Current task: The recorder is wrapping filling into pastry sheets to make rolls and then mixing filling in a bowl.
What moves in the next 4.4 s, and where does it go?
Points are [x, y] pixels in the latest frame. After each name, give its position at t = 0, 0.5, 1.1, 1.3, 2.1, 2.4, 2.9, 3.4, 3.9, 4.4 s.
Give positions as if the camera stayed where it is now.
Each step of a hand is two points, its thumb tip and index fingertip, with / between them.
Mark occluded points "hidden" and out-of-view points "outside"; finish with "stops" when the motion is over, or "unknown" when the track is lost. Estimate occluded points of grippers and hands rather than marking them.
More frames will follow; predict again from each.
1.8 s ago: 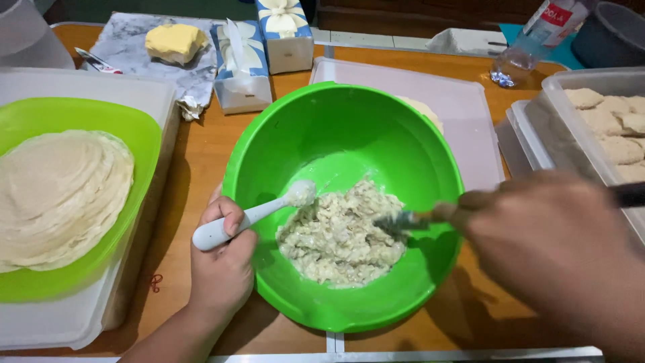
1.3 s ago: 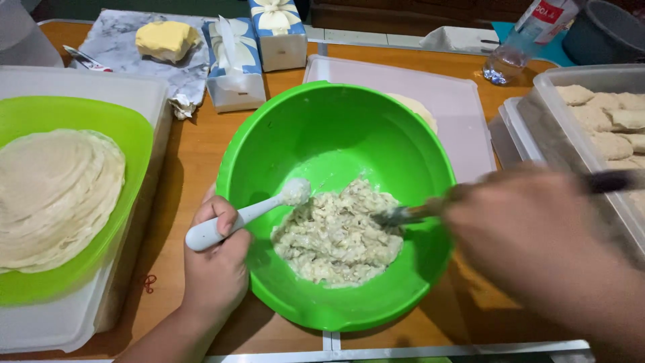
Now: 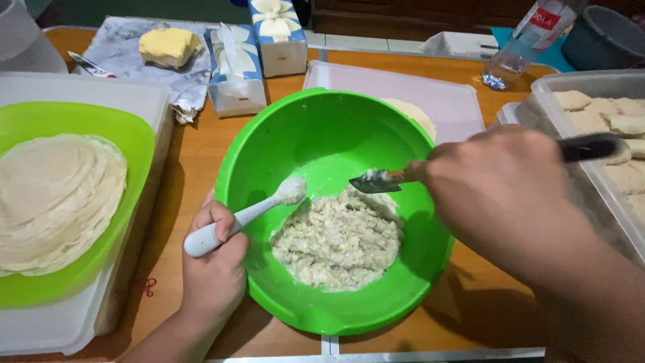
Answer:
black-handled spatula: [479, 165] [451, 169] [428, 187] [396, 206] [424, 164] [412, 167] [380, 173] [374, 168] [400, 184] [409, 214]
right hand: [451, 180]/[425, 175] [439, 182]/[426, 184] [390, 203]/[405, 211] [384, 221]/[391, 224] [400, 199]/[401, 204] [399, 199]/[399, 206] [374, 203]/[382, 206] [358, 195]/[359, 201] [367, 210]/[359, 209] [397, 231]/[411, 243]

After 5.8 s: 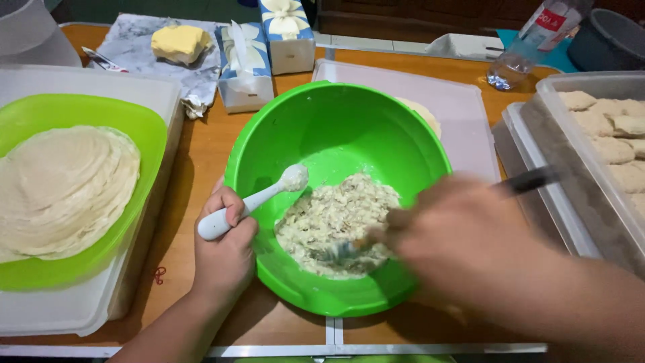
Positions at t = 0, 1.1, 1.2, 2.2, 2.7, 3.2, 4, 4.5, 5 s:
black-handled spatula: [433, 216] [473, 219] [501, 209] [477, 206] [472, 198] [457, 201] [436, 190] [440, 184] [456, 165]
right hand: [396, 242]/[388, 240] [440, 235]/[431, 226] [446, 227]/[445, 219] [425, 229]/[416, 222] [446, 211]/[425, 208] [437, 219]/[419, 217] [425, 220]/[423, 216] [426, 217]/[420, 213] [437, 201]/[412, 197]

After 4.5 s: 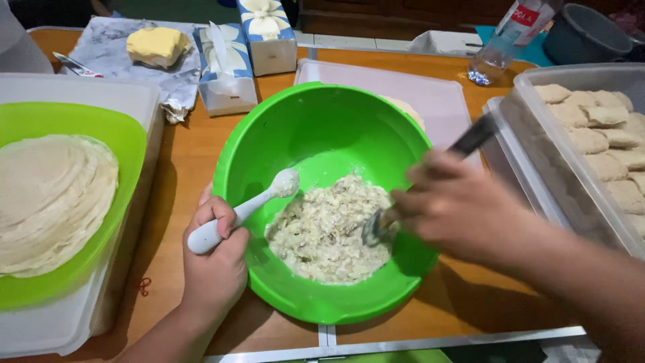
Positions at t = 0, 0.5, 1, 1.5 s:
black-handled spatula: [427, 180] [442, 161] [445, 180] [459, 175]
right hand: [414, 214]/[409, 210] [425, 197]/[400, 194] [433, 212]/[413, 205] [430, 202]/[433, 199]

